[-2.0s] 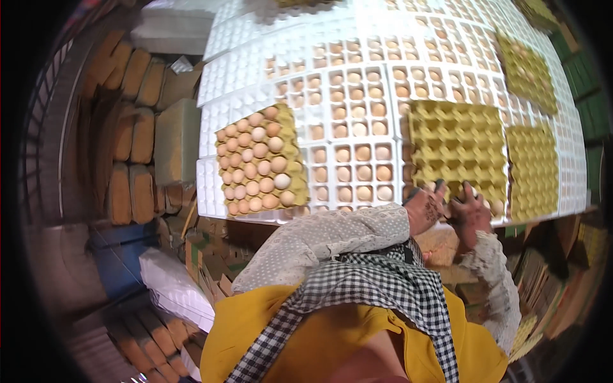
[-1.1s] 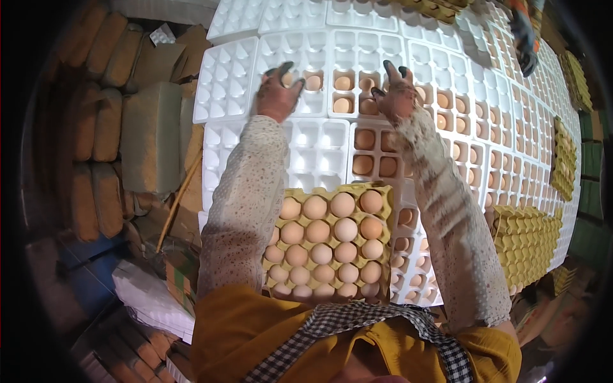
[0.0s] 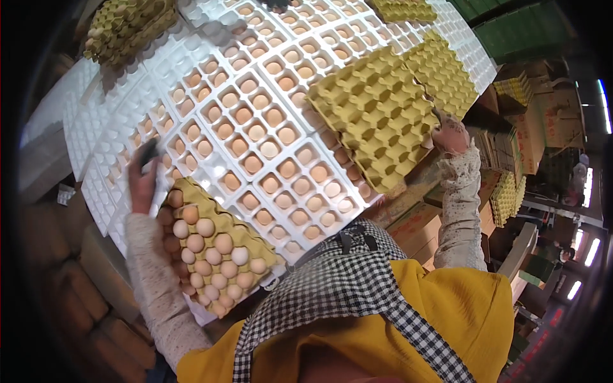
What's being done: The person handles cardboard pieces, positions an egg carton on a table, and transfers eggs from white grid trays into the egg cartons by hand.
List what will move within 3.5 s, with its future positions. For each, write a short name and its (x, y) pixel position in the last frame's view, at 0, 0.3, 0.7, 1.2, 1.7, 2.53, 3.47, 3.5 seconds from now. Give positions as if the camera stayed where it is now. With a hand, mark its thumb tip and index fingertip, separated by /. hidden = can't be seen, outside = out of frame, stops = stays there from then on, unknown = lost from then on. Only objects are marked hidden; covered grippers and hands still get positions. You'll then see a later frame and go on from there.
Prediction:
yellow pulp egg tray: (375, 117) (375, 117) (375, 117) (375, 117) (375, 117) (375, 117) (358, 110) (374, 106)
pale egg: (427, 142) (427, 142) (424, 136) (221, 157) hidden hidden hidden hidden
left hand: (157, 161)/(154, 145) (399, 174)/(394, 147) (395, 187)/(395, 159) (130, 263)/(125, 255) (101, 211)/(94, 220) (117, 235)/(110, 228) (329, 180)/(318, 165) (330, 179)/(318, 165)
right hand: (428, 125)/(431, 105) (446, 133)/(442, 118) (415, 144)/(423, 127) (234, 166)/(228, 141) (131, 203)/(118, 194) (341, 158)/(354, 124) (342, 159)/(343, 144) (363, 158)/(364, 138)

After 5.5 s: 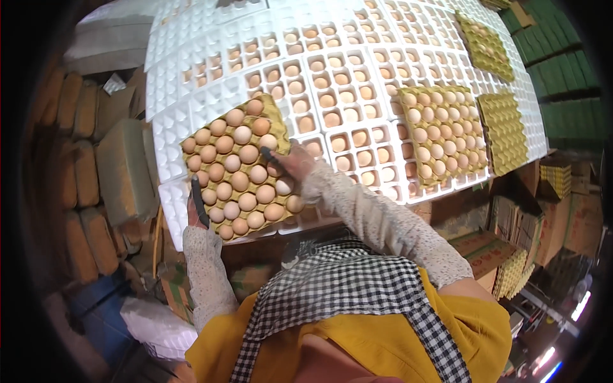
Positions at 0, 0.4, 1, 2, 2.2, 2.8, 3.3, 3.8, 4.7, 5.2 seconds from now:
yellow pulp egg tray: (241, 168) (294, 163) (373, 147) (365, 146) stops
pair of brown eggs: (196, 141) (196, 141) (196, 141) (300, 101) (322, 90) (267, 114) (250, 124) (262, 127) stops
pair of brown eggs: hidden hidden (393, 88) (440, 96) (398, 77) (326, 89) (282, 124) (282, 131) stops
pair of brown eggs: hidden hidden hidden hidden hidden hidden hidden (333, 118) (336, 128) (251, 165)
pair of brown eggs: hidden hidden hidden hidden hidden hidden hidden (374, 110) (363, 108) (304, 151)
left hand: (195, 185)/(207, 176) (231, 179)/(242, 166) (305, 134)/(292, 114) (307, 97)/(313, 78) (348, 113)/(342, 92) (283, 110)/(282, 101) (261, 121)/(252, 108) (327, 132)/(329, 107) (340, 138)/(338, 123) (264, 176)/(252, 160)
right hand: (273, 157)/(278, 145) (345, 154)/(354, 138) (403, 121)/(412, 90) (436, 76)/(427, 68) (392, 86)/(396, 67) (336, 74)/(330, 72) (287, 136)/(275, 118) (404, 87)/(409, 77) (369, 115)/(367, 100) (313, 160)/(306, 148)

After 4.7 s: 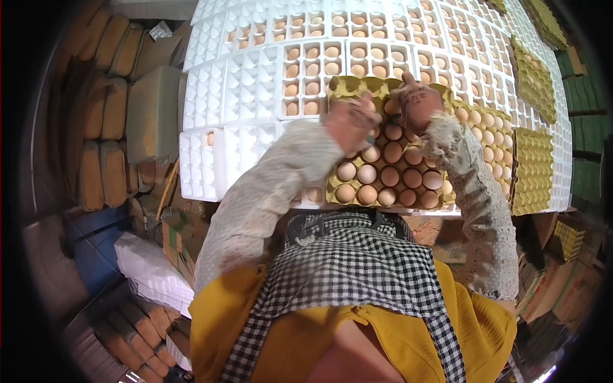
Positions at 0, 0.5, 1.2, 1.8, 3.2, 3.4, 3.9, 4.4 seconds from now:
pair of brown eggs: (364, 117) (273, 133) (295, 142) stops
pair of brown eggs: (397, 105) (327, 132) (320, 141) stops
pair of brown eggs: hidden hidden (359, 138) (343, 139) (237, 145) (247, 133) stops
pair of brown eggs: hidden hidden hidden (447, 117) (328, 135) (275, 125) (271, 141) (271, 141)
left hand: (365, 128)/(367, 112) (283, 146)/(275, 128) (287, 172)/(281, 155) (349, 161)/(352, 136) (258, 155)/(243, 139) (255, 143)/(246, 127) (236, 154)/(226, 137) (217, 158)/(198, 150)
right hand: (400, 113)/(402, 98) (333, 143)/(330, 129) (313, 181)/(299, 167) (435, 118)/(430, 95) (330, 153)/(326, 129) (281, 135)/(270, 118) (263, 153)/(256, 135) (321, 193)/(319, 172)

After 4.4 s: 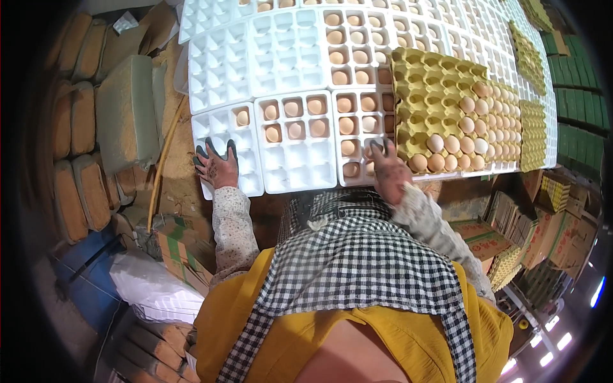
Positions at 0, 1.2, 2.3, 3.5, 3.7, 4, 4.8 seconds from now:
pair of brown eggs: (427, 163) (422, 158) (280, 156) (292, 140) stops
pair of brown eggs: (458, 162) (455, 164) (359, 157) hidden hidden hidden (323, 159)
pair of pale brown eggs: hidden (475, 119) (475, 119) (463, 109) (469, 106) (471, 127) (457, 130)
left hand: (232, 146)/(205, 140) (422, 175)/(422, 146) (292, 171)/(279, 150) (460, 122)/(465, 97) (465, 115)/(467, 97) (470, 137)/(470, 113) (451, 141)/(453, 125)
right hand: (379, 168)/(375, 147) (456, 170)/(456, 155) (369, 171)/(367, 154) (496, 117)/(496, 109) (511, 114)/(508, 98) (502, 99)/(498, 85) (486, 156)/(488, 143)

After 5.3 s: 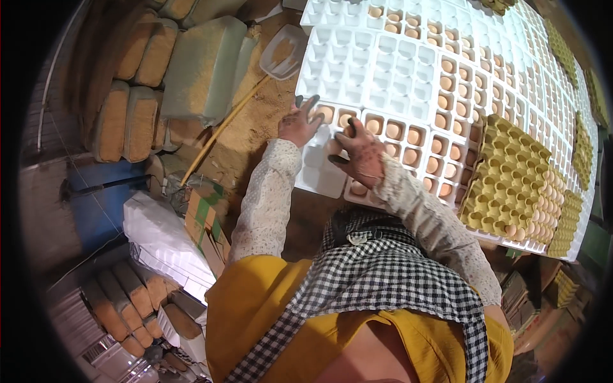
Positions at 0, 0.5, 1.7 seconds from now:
left hand: (317, 119)/(308, 99) (305, 130)/(298, 112) (527, 220)/(524, 210)
right hand: (335, 159)/(339, 138) (329, 170)/(322, 156) (522, 222)/(527, 207)

